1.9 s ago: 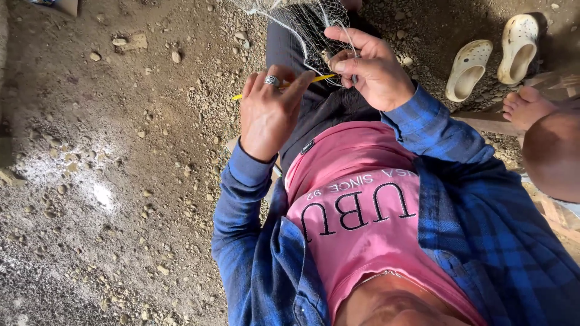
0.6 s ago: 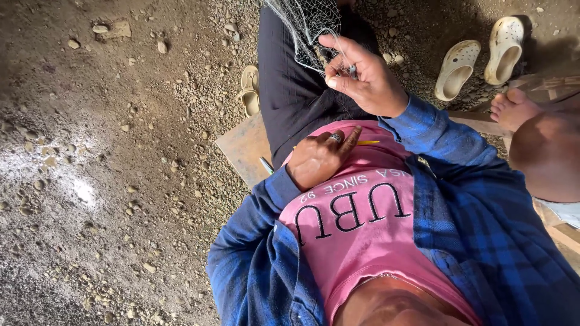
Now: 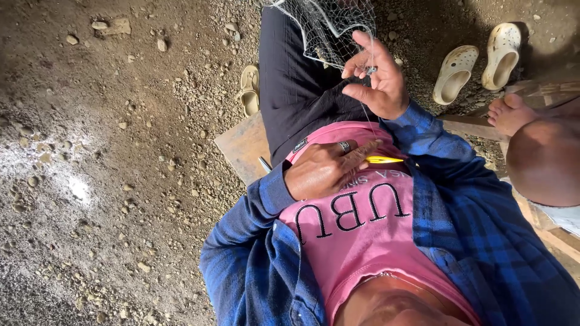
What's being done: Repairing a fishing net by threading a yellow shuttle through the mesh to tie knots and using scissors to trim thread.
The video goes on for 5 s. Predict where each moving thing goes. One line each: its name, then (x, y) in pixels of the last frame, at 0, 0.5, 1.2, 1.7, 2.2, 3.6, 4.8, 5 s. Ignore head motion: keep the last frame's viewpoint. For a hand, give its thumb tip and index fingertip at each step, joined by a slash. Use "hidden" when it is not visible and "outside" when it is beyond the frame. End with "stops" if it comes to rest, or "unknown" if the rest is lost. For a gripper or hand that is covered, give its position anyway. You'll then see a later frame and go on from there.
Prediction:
yellow netting shuttle: (372, 160) (299, 75) (303, 79) (377, 193) (343, 140) (306, 62) (441, 196) (477, 222)
white fishing net: (331, 27) (332, 31) (323, 30) (310, 32) (328, 34) (338, 29) (337, 28) (344, 28)
left hand: (364, 171)/(377, 139) (307, 71)/(325, 59) (313, 81)/(329, 70) (362, 191)/(379, 182) (331, 151)/(340, 127) (315, 60)/(325, 51) (421, 176)/(439, 180) (451, 208)/(482, 207)
right hand: (345, 87)/(362, 35) (355, 70)/(354, 33) (347, 78)/(342, 39) (343, 74)/(335, 38) (347, 75)/(347, 30) (374, 51)/(371, 54) (371, 44)/(369, 47) (375, 46)/(373, 48)

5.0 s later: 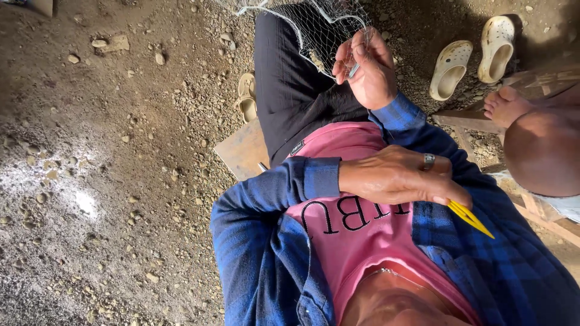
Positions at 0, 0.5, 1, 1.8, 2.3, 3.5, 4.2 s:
yellow netting shuttle: (464, 215) (522, 238) (561, 251) (544, 225) (566, 246) outside (320, 94)
white fishing net: (324, 32) (322, 33) (315, 35) (330, 23) (327, 32) (329, 29) (312, 46)
left hand: (438, 202)/(468, 200) (494, 224)/(529, 223) (529, 237)/(569, 240) (507, 216)/(543, 211) (529, 232)/(567, 231) (556, 240)/outside (300, 102)/(309, 88)
right hand: (355, 47)/(355, 48) (357, 55)/(356, 52) (355, 60)/(353, 59) (372, 39)/(372, 36) (370, 59)/(369, 59) (356, 73)/(370, 55) (347, 86)/(334, 50)

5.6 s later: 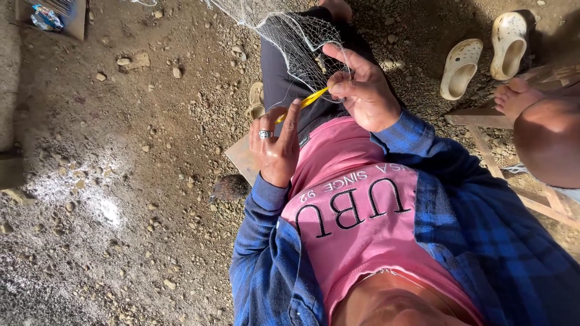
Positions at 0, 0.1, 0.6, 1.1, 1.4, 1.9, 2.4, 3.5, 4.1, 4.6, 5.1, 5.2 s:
yellow netting shuttle: (304, 102) (305, 103) (311, 98) (334, 83) (329, 86) (337, 74) (284, 134) (340, 124) (311, 80) (308, 87) (313, 79) (314, 74)
white fishing net: (299, 45) (300, 45) (301, 45) (295, 45) (292, 41) (294, 28) (301, 33) (310, 38) (300, 41) (292, 41) (295, 36) (295, 35)
left hand: (287, 112)/(293, 101) (287, 114)/(293, 101) (285, 109)/(302, 97) (318, 95)/(322, 88) (335, 97)/(330, 76) (326, 75)/(329, 63) (283, 142)/(290, 134) (329, 134)/(335, 111) (303, 95)/(302, 79) (301, 100)/(297, 88) (311, 89)/(304, 72) (310, 84)/(309, 71)
right hand: (334, 88)/(326, 48) (334, 88)/(326, 49) (333, 93)/(322, 54) (327, 89)/(316, 60) (327, 96)/(318, 55) (315, 83)/(324, 36) (322, 73)/(319, 34) (326, 67)/(329, 29) (325, 74)/(324, 36) (319, 80)/(316, 41) (311, 88)/(320, 41) (316, 92)/(319, 42)

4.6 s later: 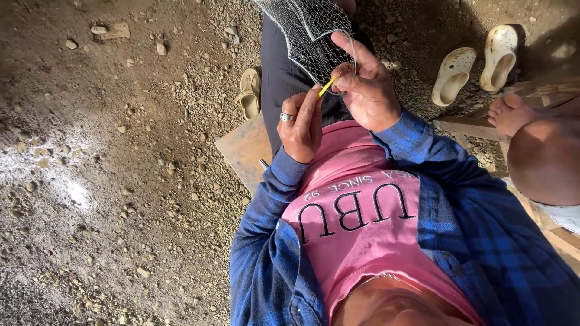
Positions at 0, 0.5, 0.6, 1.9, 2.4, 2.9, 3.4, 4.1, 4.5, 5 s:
yellow netting shuttle: (325, 88) (335, 80) (340, 76) (331, 113) (344, 101) (302, 199) (352, 141) (376, 139) (386, 139) (389, 142)
white fishing net: (313, 34) (318, 30) (318, 28) (318, 42) (318, 43) (323, 35) (328, 37) (327, 38) (335, 35) (336, 38)
left hand: (316, 100)/(315, 88) (331, 91)/(326, 71) (335, 87)/(334, 73) (317, 116)/(325, 100) (331, 99)/(337, 93) (304, 188)/(315, 196) (331, 140)/(362, 127) (379, 152)/(380, 125) (359, 138)/(382, 126) (360, 138)/(389, 127)
right hand: (339, 81)/(337, 37) (329, 89)/(345, 38) (333, 93)/(343, 39) (344, 74)/(333, 36) (343, 75)/(330, 40) (345, 71)/(339, 32) (341, 79)/(339, 34) (350, 82)/(346, 39) (355, 70)/(359, 21) (362, 69)/(355, 41)

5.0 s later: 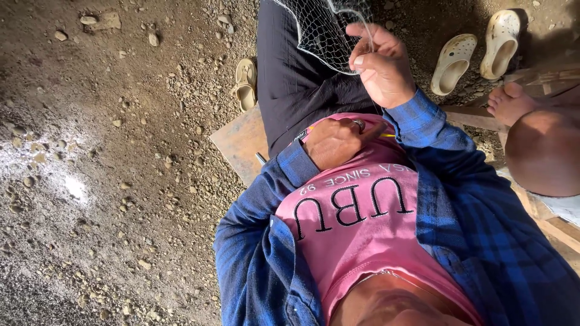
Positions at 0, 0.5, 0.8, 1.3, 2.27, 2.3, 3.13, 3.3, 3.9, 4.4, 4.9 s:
yellow netting shuttle: (384, 136) (375, 125) (377, 120) (370, 104) (358, 68) (358, 68) (353, 68) (352, 66) (359, 60) (365, 65) (368, 72)
white fishing net: (328, 29) (332, 22) (330, 21) (316, 26) (312, 25) (312, 25) (315, 22) (314, 23) (321, 20) stops
green-handled scissors: (261, 160) (261, 160) (261, 160) (261, 160) (261, 160) (261, 160) (261, 160) (261, 167) (256, 163) (255, 148) (253, 115)
left hand: (355, 132)/(385, 121) (357, 135)/(376, 112) (357, 128)/(372, 108) (354, 115)/(363, 98) (339, 100)/(343, 88) (340, 100)/(343, 89) (270, 171)/(262, 165) (275, 185)/(270, 180) (268, 168)/(260, 162) (276, 173)/(275, 166) (257, 112)/(246, 97)
right hand: (355, 62)/(349, 32) (362, 34)/(365, 31) (354, 35)/(358, 29) (342, 56)/(348, 47) (339, 74)/(345, 58) (333, 76)/(343, 60) (339, 61)/(349, 52) (339, 56)/(350, 48) (346, 47)/(355, 40) (352, 56)/(360, 47) (358, 59)/(368, 52)

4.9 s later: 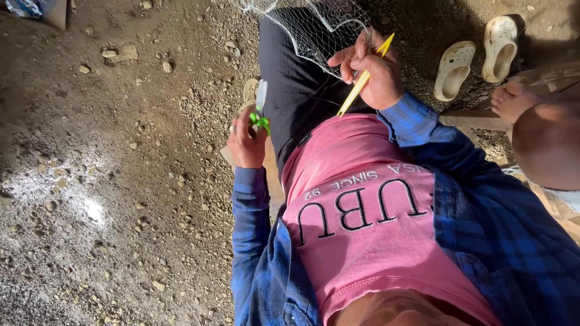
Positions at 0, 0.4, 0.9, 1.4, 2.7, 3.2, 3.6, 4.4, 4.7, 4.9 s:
yellow netting shuttle: (365, 75) (375, 74) (379, 70) (375, 72) (369, 75) (369, 75) (368, 75) stops
white fishing net: (322, 32) (329, 26) (340, 32) (332, 35) (330, 32) (331, 31) (330, 33) (330, 35) (323, 35) (328, 35)
green-handled scissors: (259, 112) (310, 65) (324, 51) (315, 60) (335, 83) stops
left hand: (264, 122)/(253, 108) (296, 83)/(290, 69) (299, 84)/(299, 70) (305, 84)/(300, 70) (348, 123)/(348, 99) (341, 117)/(337, 94) (339, 113)/(333, 90) (339, 111)/(331, 90) (341, 109)/(332, 90) (336, 113)/(333, 90)
right hand: (355, 64)/(363, 56) (365, 62)/(371, 58) (368, 61)/(377, 54) (364, 61)/(373, 53) (360, 63)/(369, 59) (358, 63)/(369, 58) (355, 66)/(367, 58) (353, 72)/(361, 64) stops

